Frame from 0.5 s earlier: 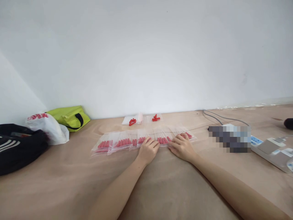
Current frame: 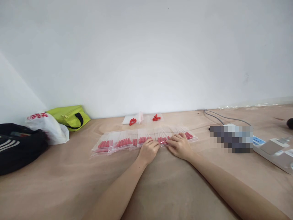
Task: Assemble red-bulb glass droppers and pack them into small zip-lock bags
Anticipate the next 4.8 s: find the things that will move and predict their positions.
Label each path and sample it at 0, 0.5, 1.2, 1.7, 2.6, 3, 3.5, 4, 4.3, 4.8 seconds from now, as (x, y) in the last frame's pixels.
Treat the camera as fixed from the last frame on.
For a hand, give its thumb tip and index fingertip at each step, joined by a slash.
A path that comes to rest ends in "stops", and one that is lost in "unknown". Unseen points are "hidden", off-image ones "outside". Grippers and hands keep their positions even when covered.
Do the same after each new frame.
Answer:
zip-lock bag of red-bulb droppers: (163, 139) (163, 139) (162, 139) (162, 138) (162, 139) (162, 139) (161, 139) (163, 139) (164, 139) (184, 132)
left hand: (160, 145)/(161, 148) (159, 145)/(161, 148) (159, 145)/(160, 148) (159, 145)/(160, 149) (156, 144)/(158, 148) (157, 145)/(158, 148) (157, 144)/(158, 148) (157, 145)/(157, 149) (158, 145)/(159, 148) (149, 147)/(147, 139)
right hand: (167, 145)/(165, 143) (168, 146)/(165, 143) (164, 144)/(164, 142) (169, 143)/(168, 143) (173, 143)/(175, 147) (164, 144)/(166, 147) (162, 144)/(164, 147) (175, 141)/(174, 144) (172, 142)/(169, 143) (193, 134)/(190, 134)

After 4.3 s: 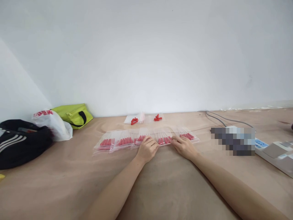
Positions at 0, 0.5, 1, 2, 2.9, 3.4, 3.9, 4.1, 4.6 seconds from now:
zip-lock bag of red-bulb droppers: (165, 139) (185, 132) stops
zip-lock bag of red-bulb droppers: (144, 137) (146, 138) (156, 138) (159, 139) stops
left hand: (159, 145)/(160, 148) (150, 147)/(149, 138) (155, 147)/(157, 142) (156, 143)/(157, 143) (162, 145)/(162, 147) (160, 145)/(162, 145) (153, 143)/(155, 145) stops
right hand: (173, 142)/(170, 143) (194, 135)/(191, 135) (172, 148)/(170, 144) (167, 144)/(167, 146) (166, 143)/(166, 146) (167, 142)/(166, 144) (170, 140)/(170, 142) (165, 143)/(164, 144) (159, 143)/(161, 146)

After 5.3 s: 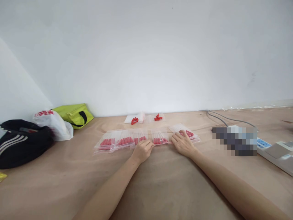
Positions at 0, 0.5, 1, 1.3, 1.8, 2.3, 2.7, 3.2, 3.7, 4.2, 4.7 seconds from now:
zip-lock bag of red-bulb droppers: (160, 139) (163, 136) (180, 135) (178, 136) stops
zip-lock bag of red-bulb droppers: (140, 139) (141, 138) (147, 142) (152, 142) (153, 141) (152, 141) (153, 142) (153, 141) (151, 141) stops
left hand: (154, 144)/(153, 148) (151, 146)/(150, 137) (150, 151)/(151, 143) (152, 151)/(154, 141) (147, 151)/(148, 146) (145, 148)/(147, 148) (144, 148)/(145, 150) stops
right hand: (171, 140)/(173, 142) (173, 138)/(169, 139) (191, 141)/(187, 137) (168, 148)/(167, 143) (159, 145)/(158, 148) (161, 146)/(159, 149) (163, 144)/(162, 148) (164, 144)/(164, 149) (148, 148)/(150, 151) (149, 148)/(150, 151) (156, 146)/(158, 149)

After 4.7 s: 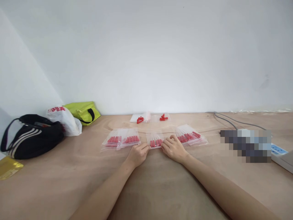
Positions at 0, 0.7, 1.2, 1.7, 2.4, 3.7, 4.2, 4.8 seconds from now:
zip-lock bag of red-bulb droppers: (156, 141) (158, 142) (169, 133) (192, 134) stops
zip-lock bag of red-bulb droppers: (131, 138) (131, 138) (131, 137) (138, 138) (157, 140) stops
left hand: (149, 148)/(151, 150) (151, 148)/(153, 151) (141, 145)/(138, 138) (146, 146)/(148, 142) (150, 151)/(154, 146) (150, 146)/(152, 147) (151, 146)/(153, 148) (151, 147)/(152, 150)
right hand: (162, 145)/(164, 148) (165, 149)/(165, 147) (179, 138)/(178, 139) (199, 140)/(200, 140) (163, 148)/(160, 146) (168, 143)/(167, 146) (158, 145)/(158, 147) (160, 145)/(160, 149)

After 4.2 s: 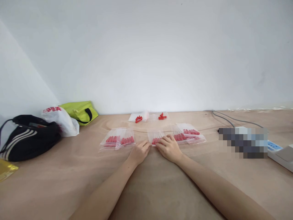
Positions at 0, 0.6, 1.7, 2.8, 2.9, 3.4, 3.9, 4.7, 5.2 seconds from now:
zip-lock bag of red-bulb droppers: (157, 139) (158, 139) (159, 137) (177, 124) stops
zip-lock bag of red-bulb droppers: (127, 139) (127, 139) (128, 139) (153, 138) (153, 139) stops
left hand: (150, 145)/(152, 147) (150, 146)/(151, 149) (147, 148)/(146, 137) (154, 150)/(152, 138) (149, 150)/(150, 140) (148, 147)/(153, 144) (150, 151)/(154, 143) (147, 147)/(148, 150) (148, 147)/(150, 149)
right hand: (157, 144)/(158, 146) (159, 144)/(159, 148) (169, 141)/(166, 143) (162, 149)/(157, 143) (161, 147)/(156, 144) (163, 144)/(159, 142) (163, 145)/(161, 147) (167, 143)/(167, 148) (154, 145)/(156, 148)

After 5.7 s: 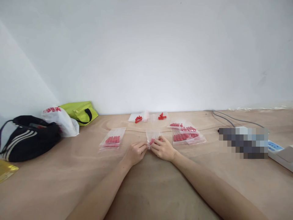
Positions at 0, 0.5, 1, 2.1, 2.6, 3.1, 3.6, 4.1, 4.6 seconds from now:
zip-lock bag of red-bulb droppers: (154, 140) (154, 140) (155, 141) (174, 132) (168, 134) stops
zip-lock bag of red-bulb droppers: (113, 139) (113, 139) (113, 139) (114, 138) (134, 136) (151, 140) stops
left hand: (147, 147)/(149, 150) (147, 148)/(148, 151) (146, 148)/(147, 151) (118, 141)/(115, 135) (139, 149)/(138, 143) (148, 154)/(147, 150) (144, 145)/(146, 148) (145, 148)/(148, 149) (150, 147)/(152, 147)
right hand: (151, 148)/(153, 151) (158, 145)/(159, 148) (164, 144)/(166, 146) (183, 136)/(181, 137) (169, 145)/(167, 142) (163, 145)/(158, 142) (160, 146)/(159, 143) (163, 144)/(162, 148) (160, 146)/(160, 149)

